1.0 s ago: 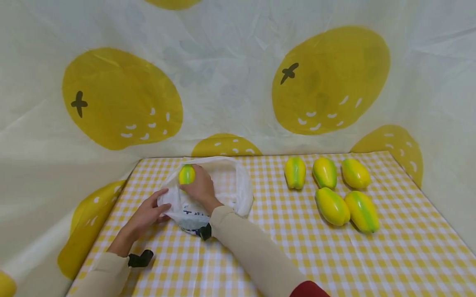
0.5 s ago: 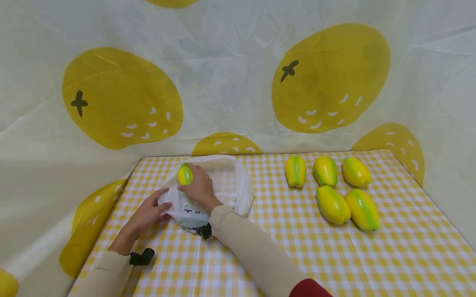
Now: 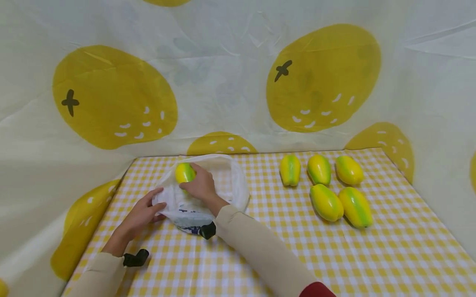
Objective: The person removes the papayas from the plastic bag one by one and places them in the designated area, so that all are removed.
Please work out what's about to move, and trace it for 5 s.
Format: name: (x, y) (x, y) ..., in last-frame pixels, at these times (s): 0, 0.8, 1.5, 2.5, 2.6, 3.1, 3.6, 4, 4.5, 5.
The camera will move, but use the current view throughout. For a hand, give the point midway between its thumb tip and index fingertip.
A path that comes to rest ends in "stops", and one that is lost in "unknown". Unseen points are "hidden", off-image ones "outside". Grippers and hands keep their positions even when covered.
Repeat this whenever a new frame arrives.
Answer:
yellow-green papaya: (185, 174) (195, 172) (203, 172) (226, 174) (230, 174) (247, 177) (261, 180) (273, 181) (284, 184) (291, 188)
right hand: (188, 174) (198, 170) (206, 168) (231, 170) (235, 171) (252, 173) (268, 176) (280, 178) (292, 181) (298, 185)

